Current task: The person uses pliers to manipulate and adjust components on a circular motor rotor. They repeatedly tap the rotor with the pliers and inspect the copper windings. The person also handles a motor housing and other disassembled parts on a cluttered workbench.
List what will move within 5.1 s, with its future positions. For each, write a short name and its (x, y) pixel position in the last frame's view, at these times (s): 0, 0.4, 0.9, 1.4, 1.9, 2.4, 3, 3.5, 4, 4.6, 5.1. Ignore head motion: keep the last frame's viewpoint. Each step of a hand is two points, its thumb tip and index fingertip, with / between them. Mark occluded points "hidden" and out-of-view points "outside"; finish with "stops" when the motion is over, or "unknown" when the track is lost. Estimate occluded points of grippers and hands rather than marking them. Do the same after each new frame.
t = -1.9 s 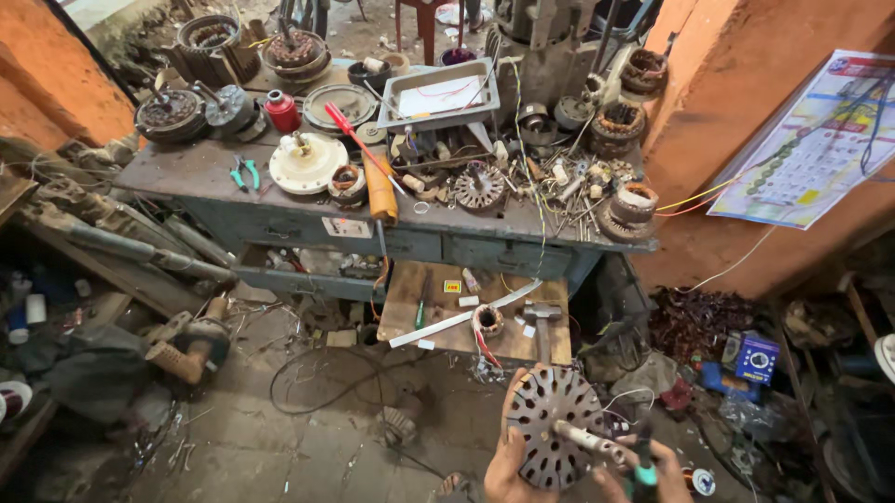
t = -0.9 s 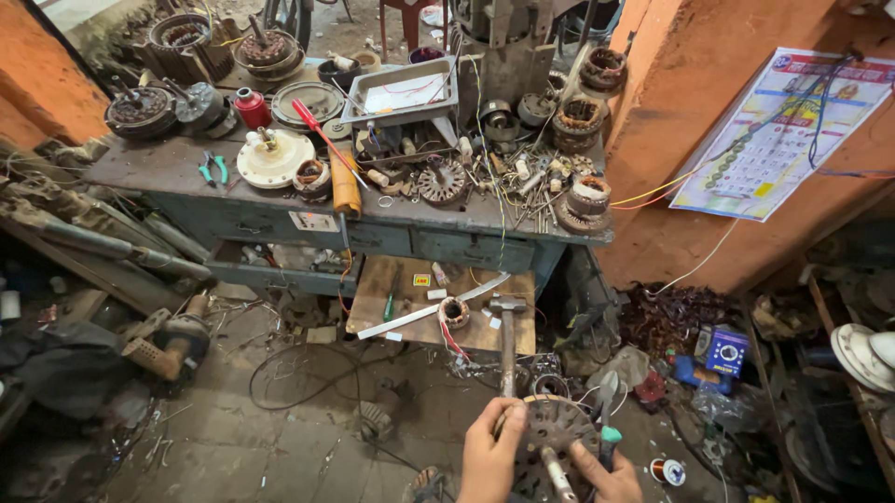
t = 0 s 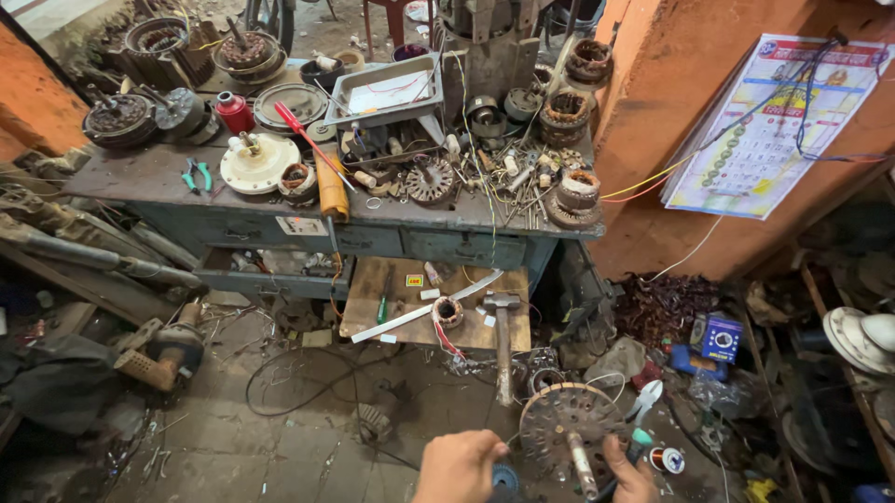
slotted round motor rotor with shaft: (572, 436) (583, 421) (545, 401) (511, 406) (495, 392) (481, 396) (529, 394) (576, 385) (546, 328) (541, 309) (505, 313)
pliers with black and teal handles: (639, 430) (655, 424) (615, 419) (643, 442) (634, 441) (508, 423) (586, 410) (718, 375) (737, 339) (598, 317) (641, 316)
left hand: (499, 451)/(496, 455) (479, 449)/(467, 379) (525, 380)/(519, 347) (486, 359)/(535, 353) (485, 364)/(511, 345) (459, 366)/(485, 348) (510, 362)/(536, 353) (554, 358)/(572, 340) (527, 315)/(543, 285) (515, 291)/(531, 269) (482, 296)/(497, 276)
right hand: (614, 439)/(607, 429) (628, 436)/(625, 412) (575, 446)/(576, 414) (590, 452)/(590, 438) (581, 445)/(587, 422) (492, 436)/(498, 420) (566, 443)/(564, 432) (713, 417)/(708, 413) (710, 362)/(710, 338) (572, 343)/(574, 341) (620, 351)/(616, 350)

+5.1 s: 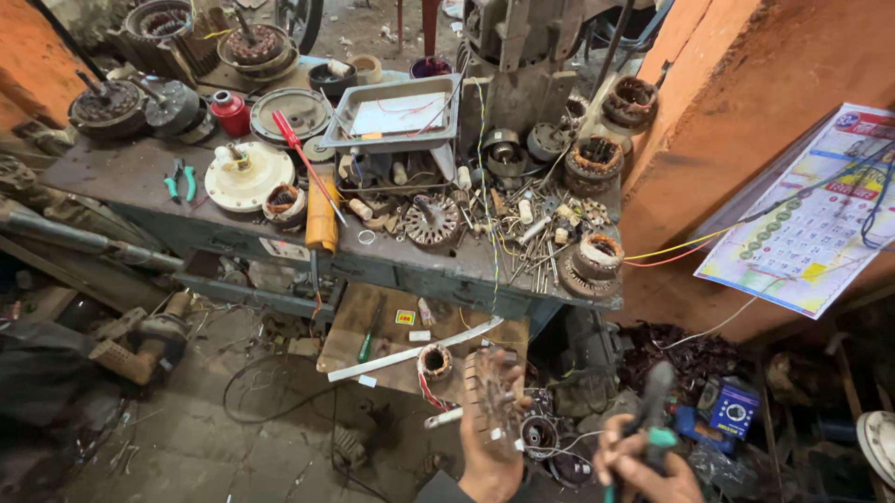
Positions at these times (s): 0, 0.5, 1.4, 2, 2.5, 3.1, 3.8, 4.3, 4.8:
slotted round motor rotor with shaft: (492, 404) (470, 399) (488, 412) (462, 405) (459, 395) (462, 402) (477, 406) (469, 417) (513, 427)
pliers with black and teal handles: (652, 430) (523, 406) (535, 431) (620, 382) (553, 413) (554, 405) (546, 401) (629, 398) (575, 404)
left hand: (468, 381)/(489, 354) (451, 381)/(475, 351) (466, 393)/(494, 370) (442, 383)/(463, 357) (461, 386)/(489, 357) (453, 368)/(524, 356) (465, 367)/(532, 351) (448, 385)/(504, 357) (529, 438)/(473, 361)
right hand: (621, 469)/(616, 467) (506, 438)/(501, 408) (523, 450)/(520, 424) (577, 385)/(583, 378) (539, 438)/(538, 417) (576, 448)/(565, 399) (589, 441)/(568, 401) (611, 432)/(597, 401) (568, 405)/(536, 403)

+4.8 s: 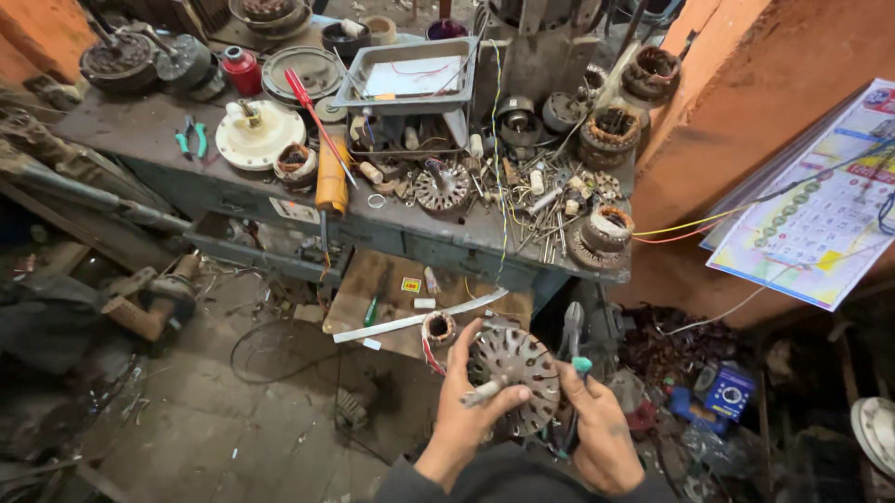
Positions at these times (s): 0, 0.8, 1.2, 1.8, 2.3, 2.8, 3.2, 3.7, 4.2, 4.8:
slotted round motor rotor with shaft: (513, 380) (535, 395) (542, 400) (534, 411) (532, 415) (533, 418) (532, 424) (539, 410) (546, 407) (532, 396)
pliers with black and teal handles: (575, 362) (611, 358) (603, 373) (597, 382) (597, 387) (597, 389) (594, 394) (607, 391) (588, 381) (584, 370)
left hand: (529, 390)/(477, 316) (504, 360)/(523, 353) (501, 351)/(529, 347) (504, 359)/(523, 361) (497, 359)/(493, 350) (513, 378)/(530, 369) (507, 386)/(513, 377) (484, 342)/(484, 311) (527, 425)/(533, 362) (518, 369)/(535, 357)
right hand: (568, 362)/(536, 360) (600, 367)/(576, 361) (588, 390)/(572, 380) (588, 398)/(575, 390) (588, 405)/(568, 395) (589, 408)/(566, 393) (589, 415)/(566, 401) (594, 407)/(577, 395) (576, 391)/(560, 382) (549, 381)/(555, 370)

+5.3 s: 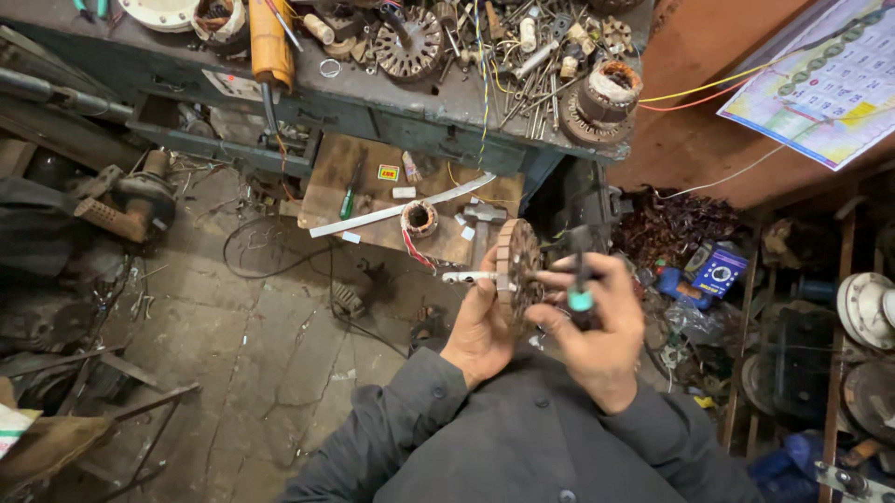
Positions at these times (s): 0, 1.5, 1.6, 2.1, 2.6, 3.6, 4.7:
slotted round motor rotor with shaft: (516, 277) (490, 292) (487, 290) (483, 286) (471, 278) (399, 234) (394, 397)
pliers with black and teal handles: (579, 286) (538, 305) (535, 316) (530, 330) (522, 334) (593, 286) (482, 376)
left hand: (482, 281)/(508, 242) (466, 276)/(493, 245) (472, 273)/(496, 235) (466, 281)/(466, 278) (458, 277)/(455, 269) (371, 221)/(396, 190) (373, 390)/(381, 341)
right hand: (532, 304)/(555, 271) (565, 357)/(558, 311) (565, 368)/(554, 321) (557, 380)/(542, 332) (544, 381)/(511, 345) (567, 322)/(556, 300) (508, 401)/(495, 386)

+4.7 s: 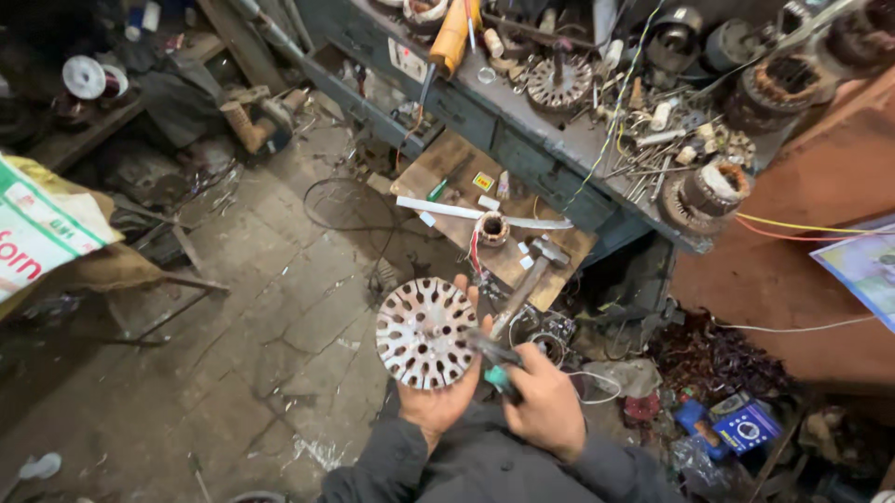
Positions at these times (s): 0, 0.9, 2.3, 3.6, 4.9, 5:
slotted round motor rotor with shaft: (427, 334) (330, 246) (327, 285) (442, 344) (461, 342) (461, 341)
pliers with black and teal handles: (498, 365) (376, 287) (399, 300) (530, 349) (554, 343) (554, 343)
left hand: (413, 319)/(437, 285) (320, 244)/(358, 227) (336, 255)/(366, 237) (435, 346)/(452, 291) (420, 292)/(457, 295) (417, 287)/(455, 293)
right hand: (510, 397)/(506, 376) (371, 320)/(379, 297) (384, 333)/(388, 317) (509, 360)/(485, 335) (518, 355)/(504, 326) (522, 353)/(513, 329)

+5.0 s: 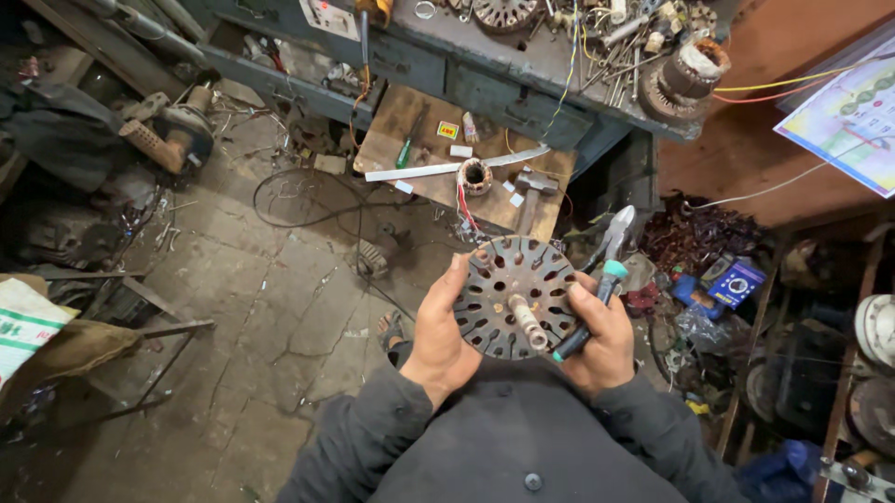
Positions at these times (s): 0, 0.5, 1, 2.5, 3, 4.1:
slotted round motor rotor with shaft: (515, 298) (497, 286) (451, 279) (254, 341) (249, 240) outside
pliers with black and teal handles: (606, 270) (588, 267) (531, 260) (437, 201) (442, 128) hidden
left hand: (456, 258)/(496, 251) (446, 259)/(472, 246) (441, 289)/(408, 239) (235, 331)/(262, 307) (225, 232)/(240, 205) outside
right hand: (578, 289)/(557, 269) (558, 293)/(546, 277) (486, 284)/(483, 277) (427, 225)/(445, 209) (424, 150)/(445, 136) (483, 82)/(496, 82)

